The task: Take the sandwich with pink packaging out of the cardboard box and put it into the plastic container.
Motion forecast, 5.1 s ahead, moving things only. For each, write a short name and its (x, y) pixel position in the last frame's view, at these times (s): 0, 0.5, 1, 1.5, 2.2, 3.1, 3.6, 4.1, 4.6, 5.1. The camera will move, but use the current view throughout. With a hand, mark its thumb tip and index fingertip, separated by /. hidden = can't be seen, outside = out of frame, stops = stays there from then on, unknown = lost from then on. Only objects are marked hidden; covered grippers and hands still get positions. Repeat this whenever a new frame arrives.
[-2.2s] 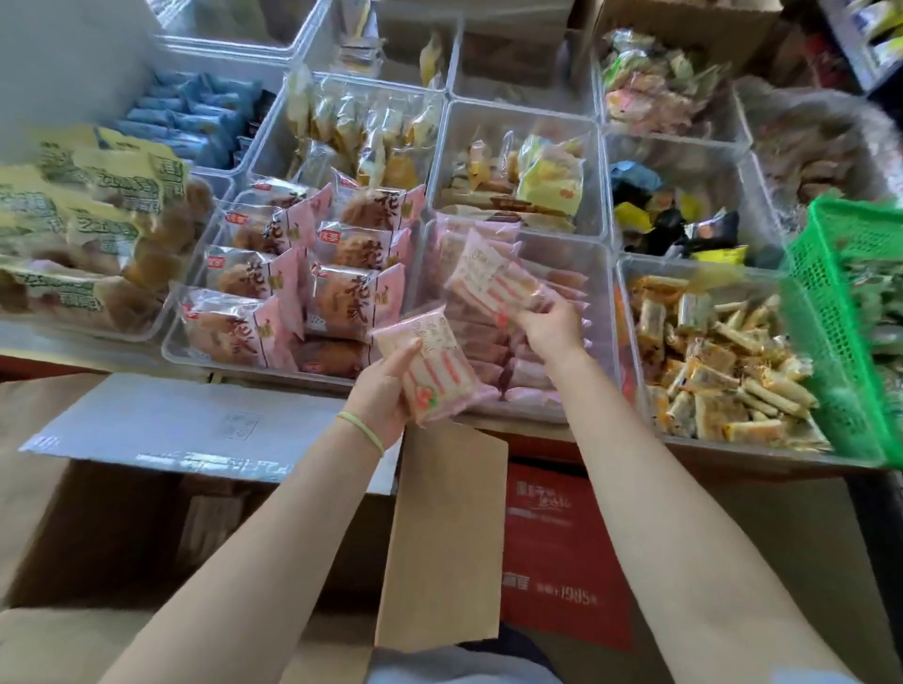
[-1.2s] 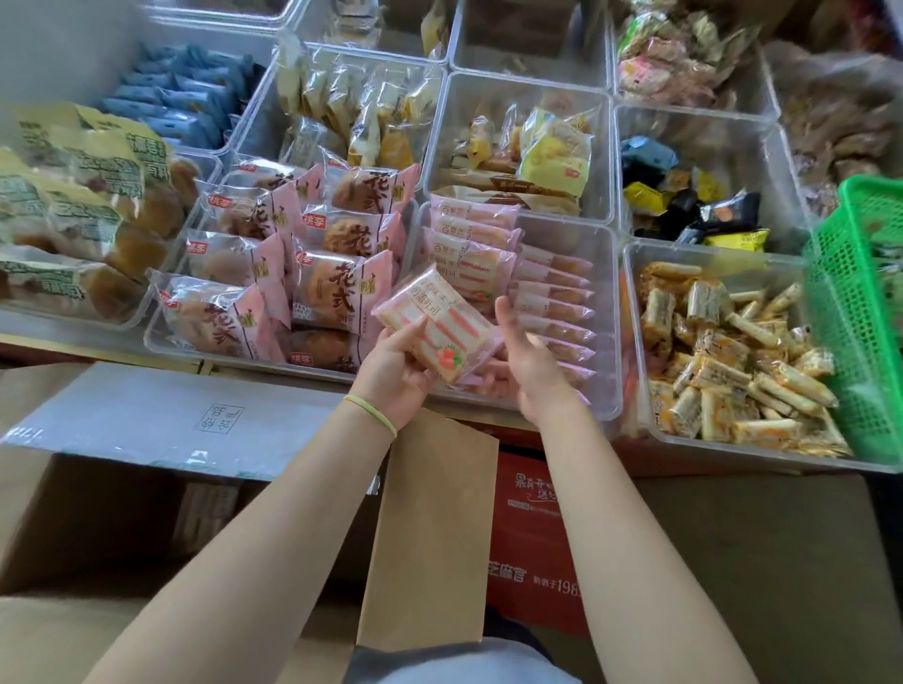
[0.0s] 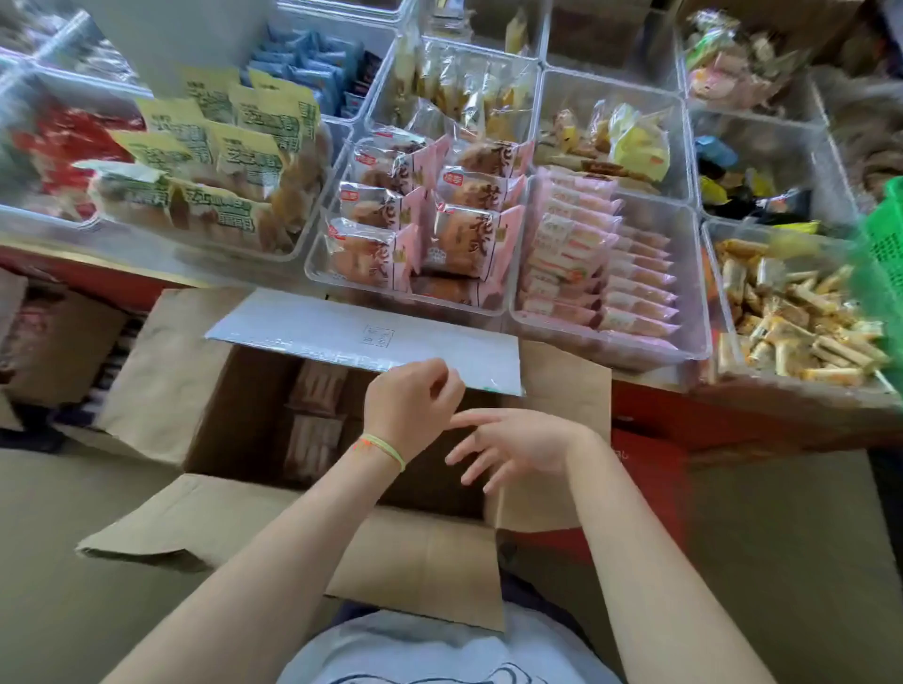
pink-wrapped sandwich: (312, 447) (312, 447) (312, 447) (312, 447) (308, 426) (364, 429) (368, 422) (357, 410) (441, 389) (558, 381)
pink-wrapped sandwich: (320, 386) (320, 386) (320, 386) (320, 386) (281, 378) (232, 402) (264, 402) (261, 407) (354, 412) (520, 420)
open cardboard box: (360, 444) (367, 437) (382, 436) (384, 431) (379, 434) (362, 419) stops
left hand: (448, 370)/(431, 396) (284, 405)/(274, 383) (253, 424)/(252, 393) (245, 418)/(236, 375) (247, 418)/(236, 374) (272, 397)/(265, 388) (284, 413)/(275, 399) (280, 408)/(273, 393) (357, 370)/(384, 374) (537, 375)/(545, 365)
right hand: (470, 438)/(443, 428) (387, 293)/(391, 245) (332, 330)/(336, 312) (297, 403)/(309, 421) (329, 385)/(326, 391) (389, 389)/(397, 388) (374, 441)/(392, 399) (343, 411)/(366, 401) (466, 340)/(436, 347) (622, 365)/(590, 374)

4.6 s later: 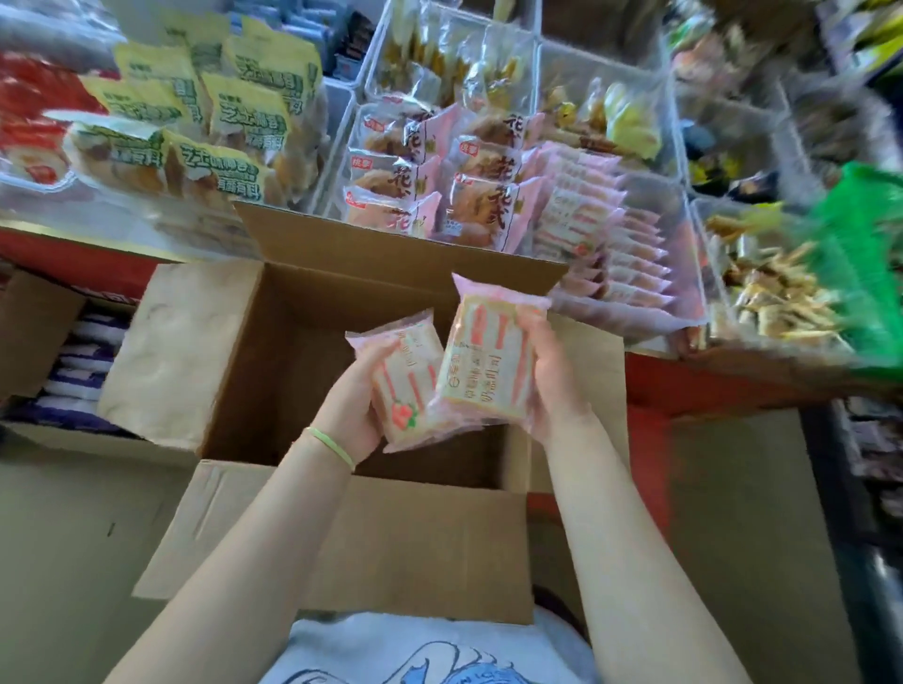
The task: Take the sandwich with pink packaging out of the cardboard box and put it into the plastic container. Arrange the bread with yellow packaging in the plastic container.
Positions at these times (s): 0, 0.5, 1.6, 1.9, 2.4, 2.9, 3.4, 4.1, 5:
pink-wrapped sandwich: (490, 355) (593, 346) (580, 233) (580, 233) (580, 233) (580, 233) (580, 233) hidden hidden
pink-wrapped sandwich: (406, 381) (555, 384) (593, 320) (606, 289) (580, 252) stops
yellow-wrapped bread: (116, 155) (116, 155) (116, 155) (116, 155) (116, 155) (116, 155) (116, 155) (116, 155) (118, 129)
left hand: (401, 340)/(420, 345) (581, 339)/(582, 331) (593, 307)/(589, 308) (596, 302)/(592, 308) (523, 335)/(520, 335) (457, 379)/(473, 374) (199, 386)/(223, 384) (77, 186)/(102, 179) (104, 155)/(102, 117)
right hand: (519, 305)/(482, 315) (661, 327)/(622, 339) (672, 265)/(649, 285) (643, 287)/(636, 293) (609, 261)/(628, 255) (569, 347)/(553, 343) (303, 394)/(296, 403) (126, 174)/(128, 163) (139, 163)/(163, 116)

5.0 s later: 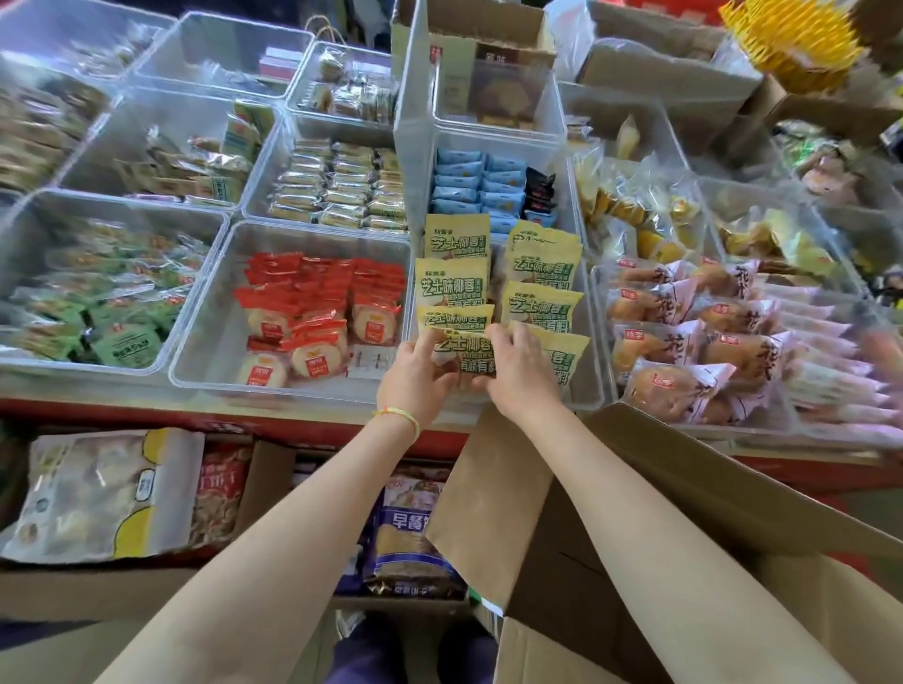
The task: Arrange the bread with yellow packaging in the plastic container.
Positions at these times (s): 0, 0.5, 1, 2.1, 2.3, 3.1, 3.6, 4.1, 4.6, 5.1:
yellow-wrapped bread: (459, 346) (462, 356) (459, 357) (463, 369) (464, 369) (468, 365) (463, 367) stops
yellow-wrapped bread: (451, 283) (451, 283) (451, 283) (451, 283) (451, 283) (451, 283) (451, 283) (451, 283) (448, 279) (457, 262)
left hand: (453, 372)/(442, 336) (454, 376)/(442, 342) (454, 377)/(429, 327) (444, 380)/(442, 329) (445, 380)/(439, 331) (450, 372)/(432, 341) (449, 375)/(431, 325) (407, 292)/(404, 297) (447, 317)/(441, 288) (455, 327)/(440, 286)
right hand: (477, 373)/(492, 327) (481, 376)/(494, 330) (481, 380)/(489, 339) (490, 314)/(495, 298) (474, 323)/(468, 312) (465, 303)/(472, 288) (469, 323)/(463, 302) (459, 245)/(480, 235) (492, 278)/(478, 276) (493, 249)/(492, 246)

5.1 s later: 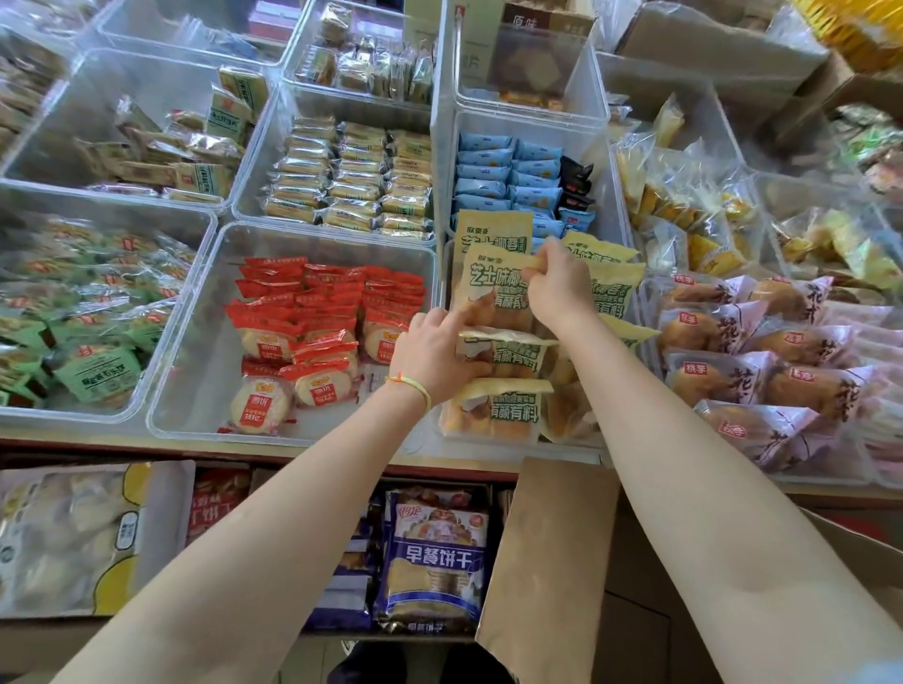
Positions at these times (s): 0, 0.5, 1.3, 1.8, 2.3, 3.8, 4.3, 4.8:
yellow-wrapped bread: (501, 354) (500, 336) (500, 336) (500, 336) (497, 314) (501, 342) (502, 354) (502, 356)
yellow-wrapped bread: (497, 286) (498, 288) (505, 279) (498, 272) (509, 318) stops
yellow-wrapped bread: (492, 233) (492, 235) (496, 234) (500, 261) stops
left hand: (491, 362)/(472, 309) (480, 300)/(461, 262) (472, 272)/(473, 271) (465, 263)/(474, 270) (467, 317)/(448, 312) (469, 344)/(461, 321) (474, 345)/(476, 328) (477, 346)/(458, 364)
right hand: (537, 268)/(535, 262) (507, 228)/(537, 221) (522, 227)/(523, 208) (505, 265)/(518, 249) (513, 319)/(554, 304) (557, 392)/(546, 390) (487, 423)/(524, 375) (496, 428)/(528, 382)

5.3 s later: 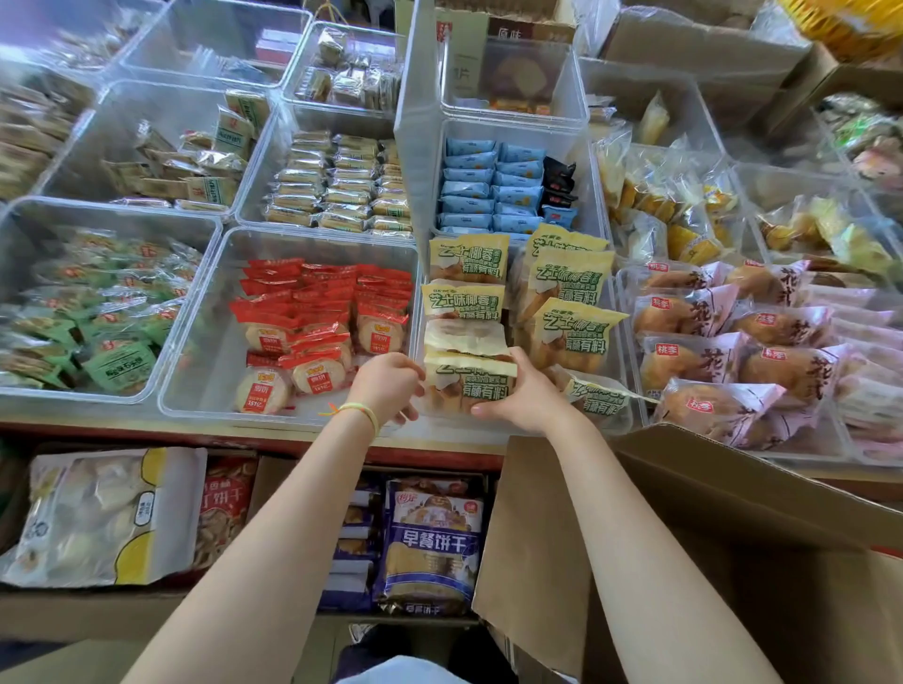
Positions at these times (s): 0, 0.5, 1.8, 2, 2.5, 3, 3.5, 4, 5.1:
yellow-wrapped bread: (466, 338) (466, 338) (465, 319) (465, 322) (464, 338) stops
yellow-wrapped bread: (463, 302) (463, 302) (463, 302) (463, 302) (463, 302) (463, 302) (462, 295) (467, 279) (464, 286)
yellow-wrapped bread: (468, 258) (468, 258) (468, 258) (468, 258) (468, 258) (468, 258) (468, 258) (468, 258) (468, 236)
left hand: (406, 378)/(423, 376) (435, 391)/(429, 374) (444, 313)/(433, 314) (439, 329)/(432, 327) (430, 347)/(424, 348) (428, 338)/(428, 348) (415, 301)/(428, 291) (441, 277)/(440, 281) (433, 281)/(438, 275)
right hand: (468, 409)/(492, 361) (502, 400)/(498, 367) (486, 300)/(487, 293) (466, 338)/(481, 312) (473, 358)/(489, 324) (488, 337)/(473, 324) (494, 298)/(506, 293) (495, 273)/(487, 275) (510, 236)/(508, 219)

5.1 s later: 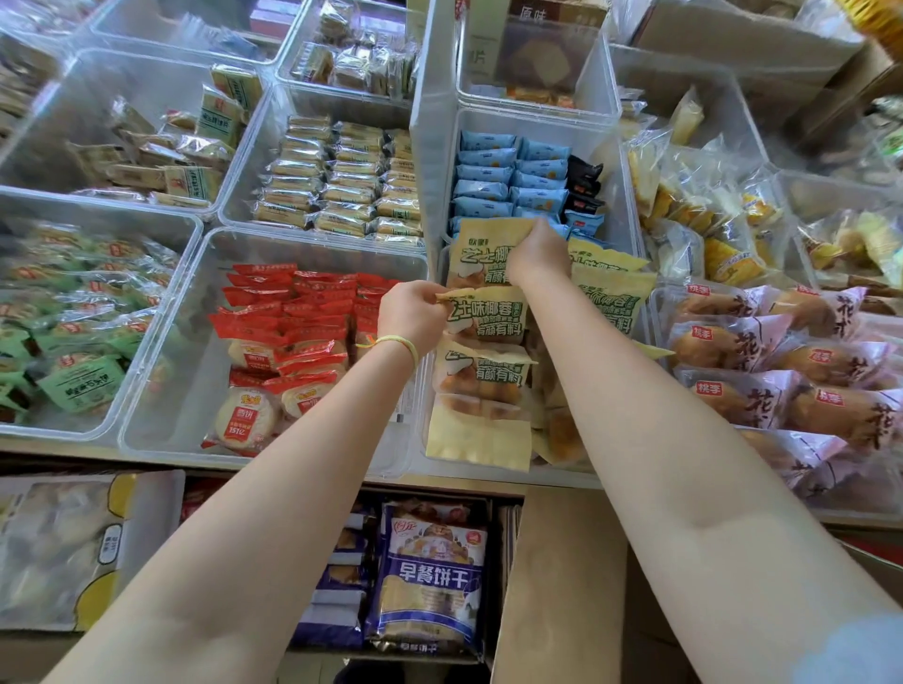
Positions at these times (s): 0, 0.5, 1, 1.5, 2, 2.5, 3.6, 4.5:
yellow-wrapped bread: (484, 374) (484, 374) (484, 374) (484, 374) (484, 374) (484, 374) (485, 355) (481, 363)
yellow-wrapped bread: (488, 251) (481, 269) (481, 256) (478, 264) (489, 261) stops
left hand: (446, 301)/(451, 293) (451, 312)/(463, 289) (464, 315)/(469, 284) (474, 317)/(463, 284) (471, 316)/(456, 285) (453, 313)/(450, 315) (449, 349)/(447, 356) (429, 411)/(436, 433)
right hand: (535, 251)/(533, 230) (508, 257)/(512, 252) (481, 277)/(486, 240) (501, 274)/(498, 256) (504, 226)/(530, 202) (531, 325)/(527, 323) (525, 341)/(523, 335) (518, 398)/(515, 408)

